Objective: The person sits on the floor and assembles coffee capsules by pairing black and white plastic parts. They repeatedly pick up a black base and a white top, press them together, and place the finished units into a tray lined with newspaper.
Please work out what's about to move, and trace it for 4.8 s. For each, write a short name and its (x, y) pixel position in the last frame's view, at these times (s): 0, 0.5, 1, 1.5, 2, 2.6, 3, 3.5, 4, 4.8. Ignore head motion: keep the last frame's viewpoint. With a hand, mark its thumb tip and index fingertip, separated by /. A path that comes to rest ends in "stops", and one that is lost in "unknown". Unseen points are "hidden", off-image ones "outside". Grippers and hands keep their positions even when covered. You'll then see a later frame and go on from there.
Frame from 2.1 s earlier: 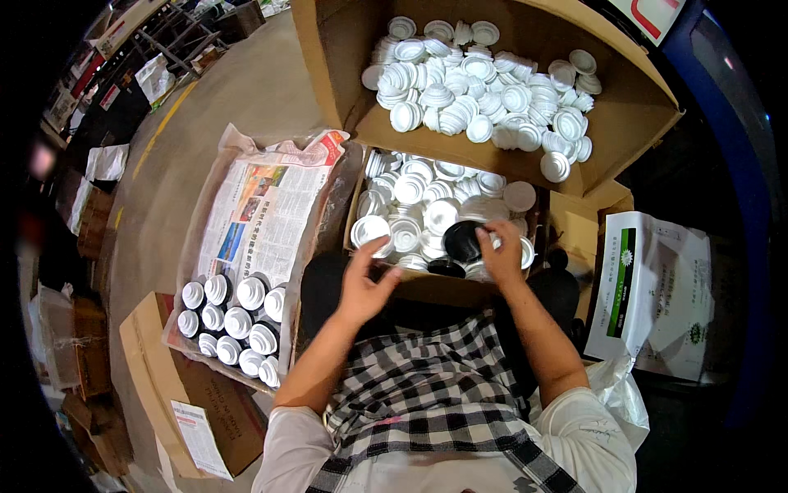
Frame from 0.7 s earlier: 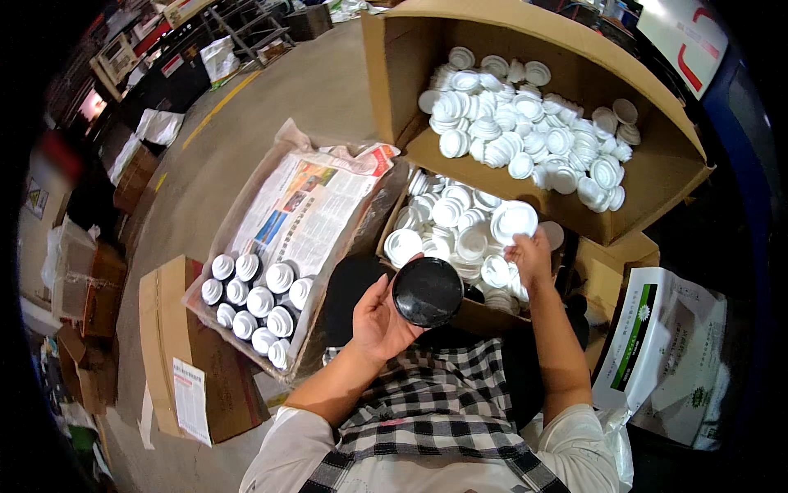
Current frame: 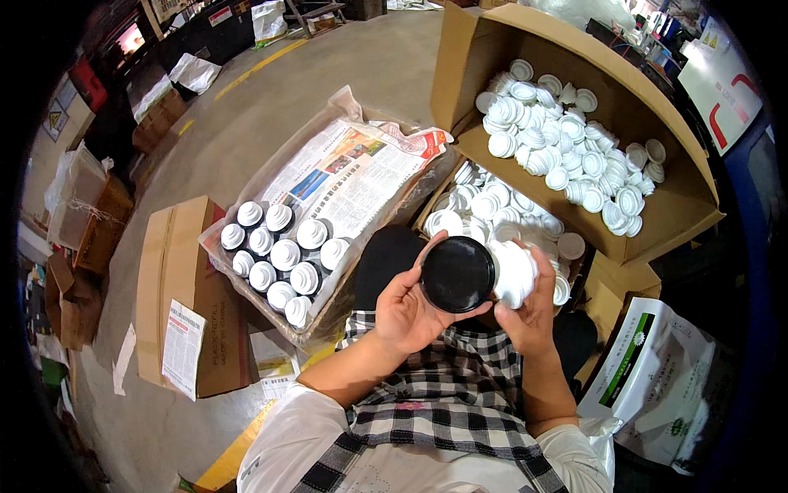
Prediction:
black round plastic base: (457, 274) (447, 285) (462, 280) (468, 284) (484, 283) (479, 271) (476, 248) (331, 195) (266, 193) (273, 202)
white ridged plastic top: (512, 274) (483, 297) (479, 294) (477, 294) (489, 297) (478, 287) (479, 261) (333, 190) (265, 187) (271, 194)
left hand: (418, 261)/(451, 236) (410, 265)/(452, 252) (429, 286)/(454, 254) (441, 299)/(457, 260) (487, 321)/(482, 268) (469, 265)/(470, 261) (473, 236)/(470, 248) (337, 195)/(315, 185) (264, 184)/(249, 191) (299, 218)/(286, 209)
right hand: (502, 304)/(531, 247) (465, 328)/(506, 287) (459, 326)/(503, 289) (455, 329)/(498, 293) (540, 282)/(503, 255) (511, 268)/(493, 263) (504, 246)/(490, 256) (508, 260)/(486, 256) (487, 307)/(474, 317) (472, 311)/(464, 322)

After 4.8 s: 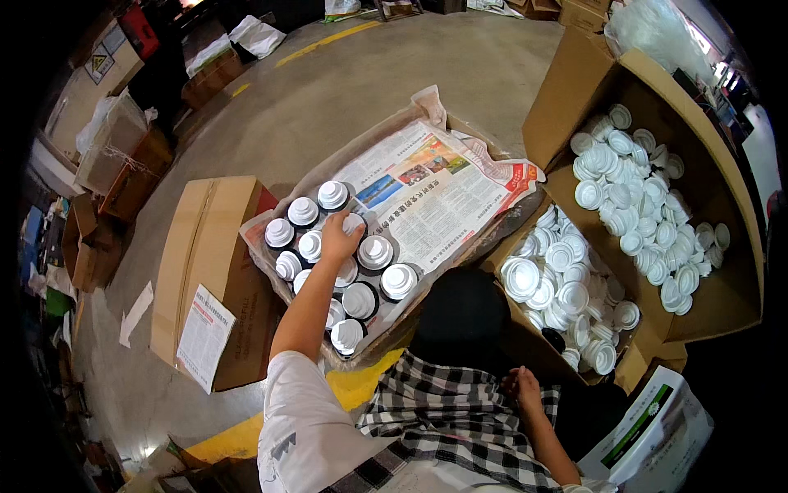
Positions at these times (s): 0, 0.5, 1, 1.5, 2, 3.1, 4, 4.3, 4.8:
black round plastic base: (553, 339) (553, 339) (553, 339) (553, 339) (553, 339) (472, 352) (604, 385) (584, 391) (580, 396)
white ridged plastic top: hidden hidden hidden hidden hidden (645, 276) (627, 404) (626, 424) (591, 420)
left hand: (361, 227)/(347, 212) (346, 191)/(337, 175) (342, 213)/(338, 197) (493, 251)/(496, 231) (552, 339)/(559, 333) (478, 343)/(477, 338) (585, 371)/(615, 368) (560, 360)/(601, 377) (563, 390)/(587, 375)
right hand: (523, 365)/(511, 373) (520, 369)/(510, 375) (516, 367)/(507, 373) (514, 364)/(506, 368) (585, 369)/(583, 367) (637, 290)/(653, 285) (635, 418)/(643, 388) (600, 443)/(646, 413) (565, 441)/(605, 424)

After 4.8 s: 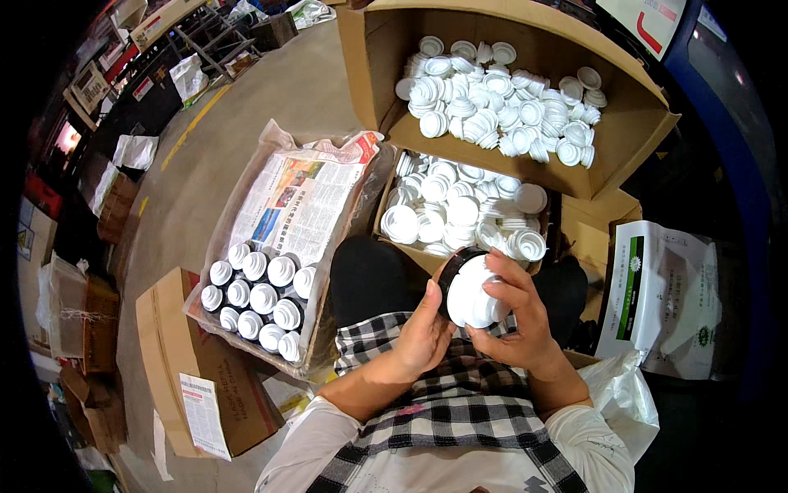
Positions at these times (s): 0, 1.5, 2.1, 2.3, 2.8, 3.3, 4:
black round plastic base: (462, 279) (449, 264) (323, 242) (290, 249) (301, 257) hidden hidden
white ridged plastic top: (478, 292) (456, 274) (324, 236) (289, 243) (302, 252) hidden hidden
bunch of black plastic bases: hidden hidden hidden hidden hidden (565, 337) (532, 349)
left hand: (428, 280)/(462, 258) (461, 280)/(443, 255) (311, 243)/(304, 237) (285, 245)/(272, 239) (295, 251)/(297, 237) (292, 245)/(294, 227) (405, 268)/(418, 251)
right hand: (477, 327)/(486, 286) (491, 237)/(462, 243) (507, 248)/(491, 245) (506, 269)/(496, 270) (621, 260)/(613, 259) (571, 342)/(574, 348) (537, 339)/(553, 331)

